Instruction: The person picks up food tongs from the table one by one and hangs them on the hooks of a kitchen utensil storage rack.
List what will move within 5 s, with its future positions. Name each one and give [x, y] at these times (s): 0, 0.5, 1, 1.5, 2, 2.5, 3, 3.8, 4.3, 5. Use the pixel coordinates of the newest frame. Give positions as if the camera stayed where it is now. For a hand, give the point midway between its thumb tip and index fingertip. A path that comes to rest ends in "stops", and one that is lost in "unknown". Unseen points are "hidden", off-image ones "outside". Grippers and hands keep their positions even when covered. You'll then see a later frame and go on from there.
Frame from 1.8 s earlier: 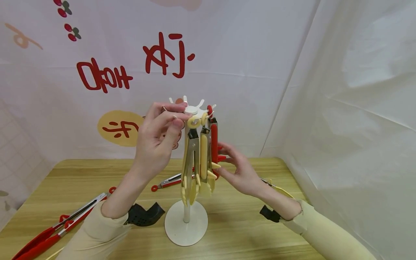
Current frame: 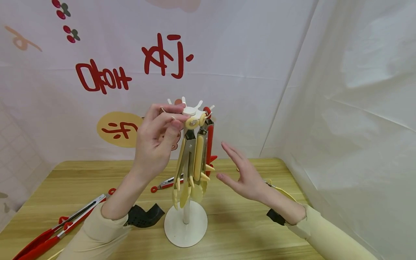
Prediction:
white rotating utensil rack: [189, 170] [189, 171] [189, 171] [189, 170] [188, 170] [186, 170] [187, 170] [199, 172] stops
yellow and steel tongs: [277, 188] [277, 188] [277, 188] [277, 188] [277, 188] [277, 188] [258, 180] [262, 182] stops
left hand: [185, 120] [184, 123] [185, 122] [187, 118] [184, 118] [181, 116] [180, 115] [194, 114] [193, 111] [201, 121]
right hand: [219, 161] [224, 167] [234, 167] [243, 165] [250, 170] [254, 176] [258, 179] [261, 183] [262, 184] [264, 187]

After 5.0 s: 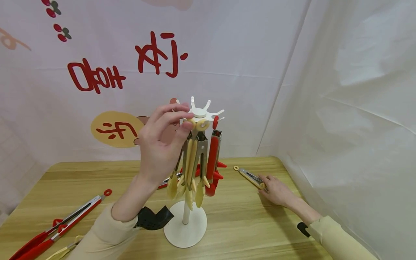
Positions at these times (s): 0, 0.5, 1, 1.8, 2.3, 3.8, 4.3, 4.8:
yellow and steel tongs: [259, 182] [259, 182] [259, 183] [259, 181] [258, 177] [245, 162] [247, 158] [248, 154]
right hand: [261, 185] [261, 186] [262, 187] [262, 185] [260, 180] [250, 169] [251, 166] [252, 163]

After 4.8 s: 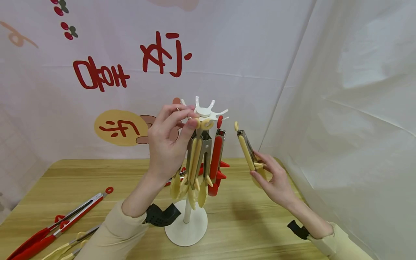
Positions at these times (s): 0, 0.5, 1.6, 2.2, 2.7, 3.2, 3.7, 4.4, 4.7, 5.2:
yellow and steel tongs: [250, 155] [249, 152] [244, 146] [242, 145] [240, 143] [239, 144] stops
right hand: [254, 164] [253, 161] [247, 156] [245, 155] [244, 154] [243, 154] stops

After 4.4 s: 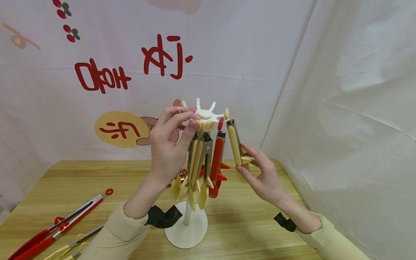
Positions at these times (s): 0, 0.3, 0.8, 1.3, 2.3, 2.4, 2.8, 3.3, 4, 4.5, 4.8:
yellow and steel tongs: [237, 147] [237, 147] [237, 147] [234, 148] [229, 150] [228, 150] [227, 150] [227, 149] [224, 150] [224, 153] [223, 155]
right hand: [240, 157] [240, 157] [240, 157] [238, 158] [230, 160] [229, 159] [229, 158] [229, 155] [224, 156] [222, 159] [223, 161]

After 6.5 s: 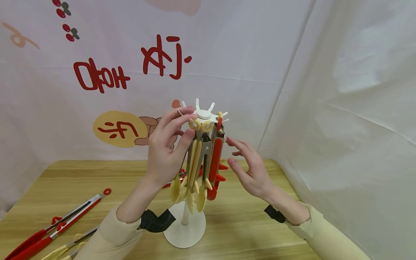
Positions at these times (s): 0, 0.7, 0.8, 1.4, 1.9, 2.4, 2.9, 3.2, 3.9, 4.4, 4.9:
red and steel tongs: [181, 174] [181, 174] [181, 174] [181, 174] [181, 174] [181, 174] [183, 175] [182, 175] [183, 175] [183, 177] [174, 181]
left hand: [196, 123] [176, 124] [174, 126] [157, 146] [158, 157] [167, 170] [169, 177] [168, 180] [167, 186] [164, 189] [159, 188]
right hand: [228, 149] [226, 135] [225, 132] [211, 120] stops

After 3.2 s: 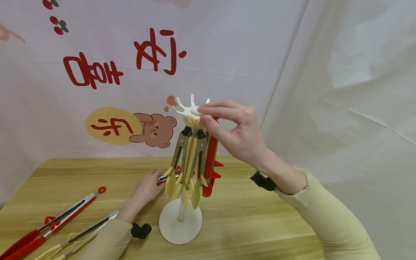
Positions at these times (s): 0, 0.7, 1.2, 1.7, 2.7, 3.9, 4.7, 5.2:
red and steel tongs: [177, 173] [178, 173] [178, 176] [168, 179] [159, 183] [134, 215] [152, 223] [156, 221]
left hand: [164, 178] [163, 184] [160, 187] [155, 186] [140, 193] [114, 213] [136, 207] [146, 201]

